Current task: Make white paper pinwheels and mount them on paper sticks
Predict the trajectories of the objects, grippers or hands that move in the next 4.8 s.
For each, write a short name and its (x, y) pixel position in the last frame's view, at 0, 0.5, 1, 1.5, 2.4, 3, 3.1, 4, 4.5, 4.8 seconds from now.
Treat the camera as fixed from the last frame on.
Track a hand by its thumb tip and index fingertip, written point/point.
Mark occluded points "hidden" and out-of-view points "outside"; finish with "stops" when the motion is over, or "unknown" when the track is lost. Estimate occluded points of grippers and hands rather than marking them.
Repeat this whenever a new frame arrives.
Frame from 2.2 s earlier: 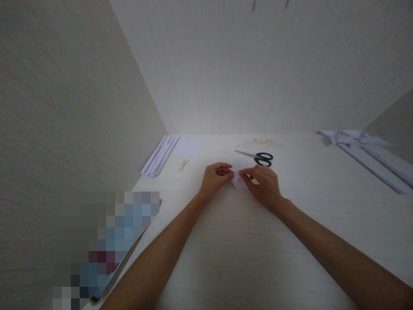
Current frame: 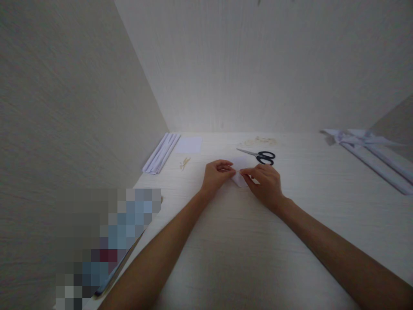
white paper pinwheel sheet: (239, 174) (239, 174) (238, 174) (238, 174) (236, 166) (240, 167) (240, 169) (241, 174) stops
left hand: (237, 172)/(234, 166) (238, 174)/(234, 167) (237, 172)/(234, 165) (238, 172)/(235, 166) (214, 165)/(219, 157) (226, 170)/(226, 165) (229, 171)/(227, 164) (236, 178)/(235, 173) (234, 173)/(240, 170) (236, 177)/(238, 163)
right hand: (243, 173)/(241, 175) (241, 174)/(239, 176) (244, 173)/(239, 175) (243, 173)/(239, 175) (252, 165)/(250, 166) (251, 168)/(253, 166) (251, 168)/(252, 167) (249, 170)/(249, 169) stops

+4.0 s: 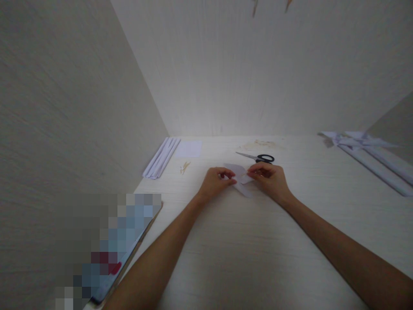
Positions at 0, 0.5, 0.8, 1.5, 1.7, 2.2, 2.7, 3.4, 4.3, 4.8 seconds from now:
left hand: (237, 182)/(236, 177) (234, 177)/(240, 174) (236, 181)/(238, 167) (237, 181)/(237, 168) (237, 181)/(237, 168) (239, 180)/(237, 168) (238, 180)/(236, 168) (237, 177)/(236, 168) (238, 178)/(237, 166) (234, 171)/(233, 164)
right hand: (249, 174)/(249, 173) (248, 173)/(248, 172) (247, 173)/(247, 173) (248, 174)/(245, 176) (248, 174)/(246, 176) (246, 176)/(242, 177) (246, 175)/(242, 178) (245, 176)/(240, 179) (242, 176)/(239, 179) (246, 175)/(243, 176)

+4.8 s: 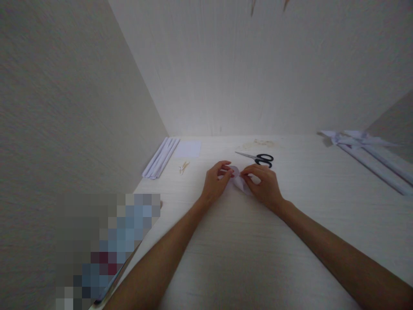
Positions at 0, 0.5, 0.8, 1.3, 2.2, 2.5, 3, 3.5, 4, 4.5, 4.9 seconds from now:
white paper pinwheel sheet: (237, 178) (238, 179) (243, 186) (244, 192) (243, 186) (246, 192) (251, 200) (251, 201) (252, 201) (243, 184) (241, 186)
left hand: (232, 171)/(232, 164) (221, 170)/(222, 166) (229, 174)/(230, 173) (242, 179)/(238, 177) (234, 175)/(234, 175) (239, 177)/(239, 177) (246, 184)/(247, 184) (246, 184)/(246, 184) (248, 185)/(246, 186) (232, 172)/(231, 172) (233, 172)/(231, 172)
right hand: (245, 175)/(241, 176) (250, 172)/(248, 173) (246, 175)/(244, 173) (242, 178)/(239, 175) (258, 196)/(249, 194) (252, 188)/(248, 185) (252, 188)/(249, 192) (252, 189)/(248, 192) (250, 189)/(249, 192) (266, 191)/(258, 184) (250, 197)/(245, 190)

